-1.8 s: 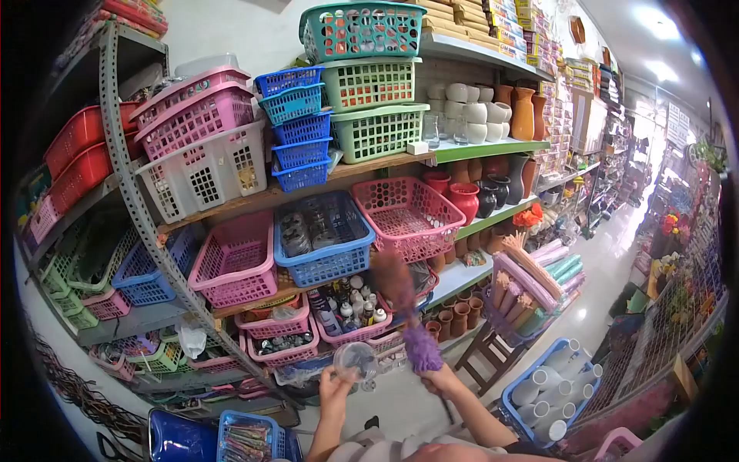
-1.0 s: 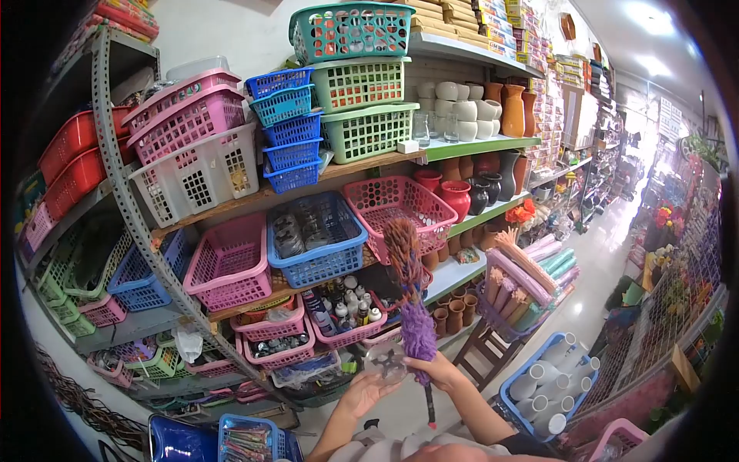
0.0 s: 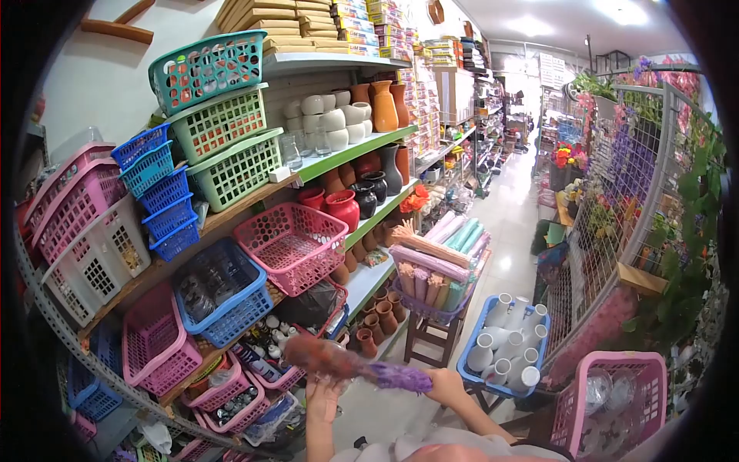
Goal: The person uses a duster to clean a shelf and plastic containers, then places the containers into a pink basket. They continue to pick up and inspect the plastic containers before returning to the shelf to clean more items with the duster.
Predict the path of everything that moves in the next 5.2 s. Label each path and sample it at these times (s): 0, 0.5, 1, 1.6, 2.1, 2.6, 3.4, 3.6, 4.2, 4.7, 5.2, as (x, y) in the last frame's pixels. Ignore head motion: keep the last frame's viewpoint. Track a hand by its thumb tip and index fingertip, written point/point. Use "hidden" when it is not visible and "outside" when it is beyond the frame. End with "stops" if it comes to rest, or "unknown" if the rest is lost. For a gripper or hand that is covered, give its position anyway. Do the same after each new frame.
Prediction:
purple and brown feather duster: (369, 371) (387, 325) (318, 340) (317, 334) (321, 352) (304, 356) (290, 244) (293, 256) (303, 253) stops
clear round plastic container: (326, 372) (322, 359) (286, 343) (279, 334) (276, 338) (272, 324) (251, 321) (258, 325) (252, 318) (205, 275) hidden
left hand: (328, 378)/(320, 361) (323, 372)/(311, 353) (295, 348)/(291, 346) (283, 340)/(275, 329) (269, 329)/(275, 320) (265, 334)/(272, 324) (252, 324)/(253, 319) (257, 328)/(259, 324) (251, 319)/(244, 317) (211, 289)/(196, 276) (210, 281)/(206, 263)
right hand: (417, 383)/(419, 374) (410, 362)/(422, 354) (348, 369)/(361, 358) (335, 368)/(350, 363) (340, 378)/(352, 371) (337, 372)/(344, 356) (307, 251)/(313, 240) (303, 258)/(312, 249) (266, 287)/(250, 266) (214, 282)/(207, 260) (210, 282)/(203, 268)

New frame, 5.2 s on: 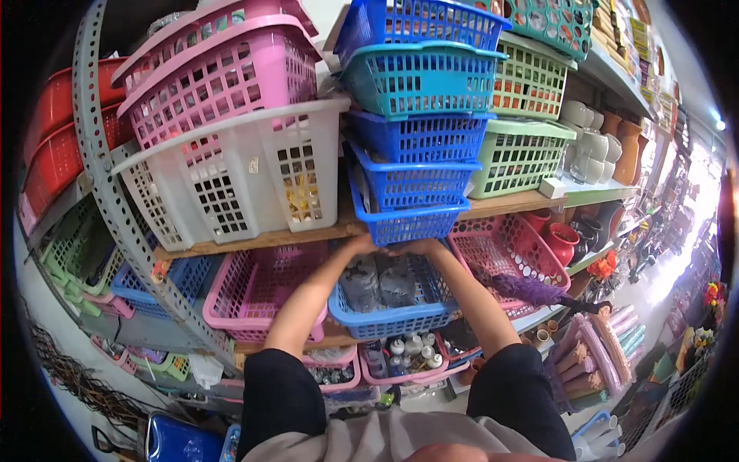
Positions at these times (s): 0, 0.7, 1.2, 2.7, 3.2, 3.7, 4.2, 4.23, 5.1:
left hand: (388, 256)/(392, 232) (379, 256)/(381, 237) (448, 371)/(458, 356) unknown
right hand: (388, 259)/(384, 234) (391, 278)/(399, 251) (492, 398)/(507, 369) unknown

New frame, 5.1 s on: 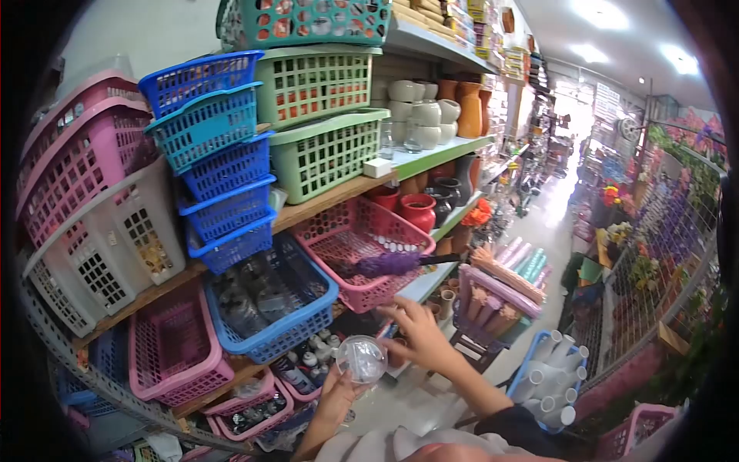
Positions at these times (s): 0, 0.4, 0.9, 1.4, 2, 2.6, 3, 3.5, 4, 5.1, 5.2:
purple and brown feather duster: (383, 264) (368, 266) (402, 268) (437, 383) (439, 439) (434, 451) (459, 381) (446, 371) (455, 374) (370, 431) (369, 433)
clear round plastic container: (361, 359) (326, 351) (333, 353) (385, 384) (404, 419) (389, 425) (405, 429) (414, 416) (407, 419) (326, 426) (324, 428)
left hand: (349, 371)/(352, 354) (315, 363)/(319, 349) (318, 362)/(329, 352) (379, 392)/(376, 377) (388, 435)/(390, 423) (377, 442)/(377, 429) (411, 443)/(396, 423) (406, 431)/(391, 410) (399, 433)/(399, 416) (330, 427)/(319, 410) (328, 428)/(316, 411)
right hand: (385, 344)/(386, 306) (374, 279)/(379, 262) (425, 305)/(428, 282) (471, 409)/(464, 385) (487, 444)/(473, 426) (483, 448)/(468, 433) (461, 413)/(454, 404) (434, 411)/(432, 392) (446, 414)/(453, 387) (432, 457)/(413, 438) (427, 454)/(409, 433)

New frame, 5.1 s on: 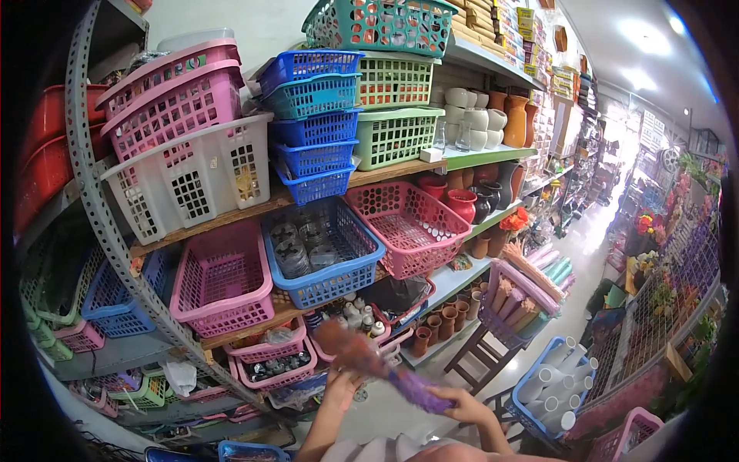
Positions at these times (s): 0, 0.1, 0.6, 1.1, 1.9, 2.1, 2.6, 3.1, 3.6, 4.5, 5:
purple and brown feather duster: (390, 372) (389, 373) (389, 358) (368, 388) (392, 340) (410, 306) (433, 222) (415, 234) (424, 237) stops
clear round plastic container: (350, 367) (347, 368) (346, 357) (335, 359) (346, 325) (360, 301) (363, 281) (359, 278) (338, 233) hidden hidden
left hand: (353, 369)/(346, 353) (351, 368)/(344, 352) (352, 365)/(344, 354) (342, 366)/(338, 357) (332, 325)/(344, 318) (342, 307)/(351, 297) (359, 288)/(364, 284) (357, 286)/(353, 276) (331, 236)/(318, 233) (306, 223)/(302, 214) (347, 256)/(347, 242)
right hand: (438, 412)/(426, 387) (434, 407)/(423, 381) (431, 407)/(418, 381) (429, 413)/(410, 389) (436, 373)/(424, 354) (444, 348)/(435, 327) (461, 257)/(458, 230) (427, 244)/(431, 229) (349, 249)/(347, 213) (307, 230)/(300, 212) (362, 251)/(362, 230)

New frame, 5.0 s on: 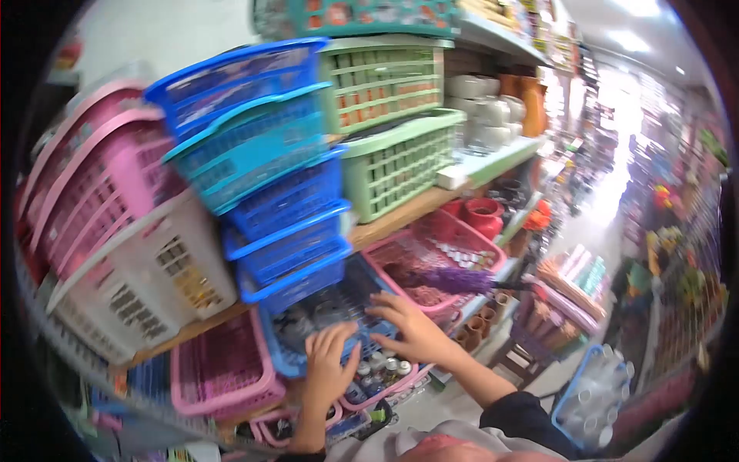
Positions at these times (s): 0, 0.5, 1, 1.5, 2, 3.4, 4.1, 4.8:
purple and brown feather duster: (453, 280) (453, 280) hidden hidden hidden hidden (438, 263) (461, 368)
clear round plastic container: hidden hidden hidden hidden hidden (485, 366) (388, 368) (404, 361)
left hand: (358, 347)/(355, 330) (511, 410)/(523, 400) unknown
right hand: (377, 339)/(373, 310) (540, 430)/(554, 413) unknown

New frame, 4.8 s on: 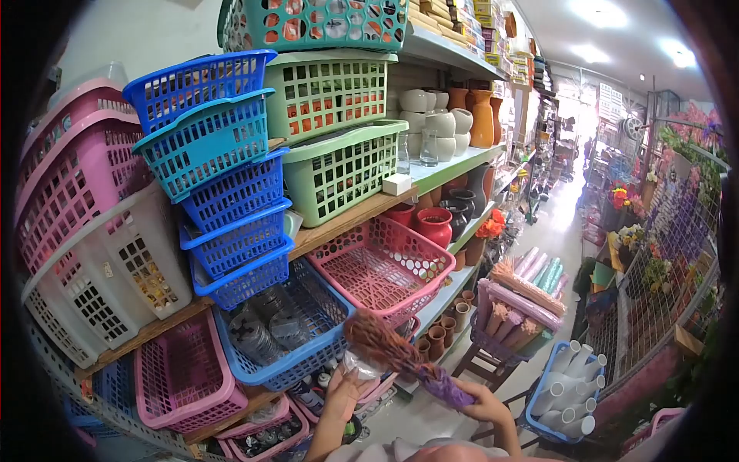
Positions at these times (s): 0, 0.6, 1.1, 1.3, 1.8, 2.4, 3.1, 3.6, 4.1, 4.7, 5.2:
purple and brown feather duster: (420, 370) (401, 405) (455, 354) (472, 357) (489, 370) (484, 375) (455, 431) (461, 384) (420, 428) (420, 410) (400, 458)
clear round plastic container: (361, 365) (356, 381) (396, 408) (414, 419) (462, 426) (431, 419) (408, 416) (411, 429) (373, 443) (372, 444) (351, 443)
left hand: (353, 372)/(353, 357) (343, 402)/(343, 388) (391, 424)/(379, 407) (416, 438)/(396, 419) (463, 445)/(477, 423) (431, 434)/(425, 419) (408, 435)/(402, 422) (413, 443)/(406, 430) (392, 447)/(377, 440) (383, 453)/(368, 439) (336, 460)/(338, 449)
right hand: (457, 412)/(446, 383) (460, 414)/(438, 396) (480, 396)/(474, 370) (471, 404)/(470, 394) (484, 417)/(476, 400) (511, 413)/(508, 399) (503, 433)/(494, 426) (496, 415)/(493, 404) (473, 432)/(468, 423) (466, 426)/(461, 416) (445, 437)/(439, 430)

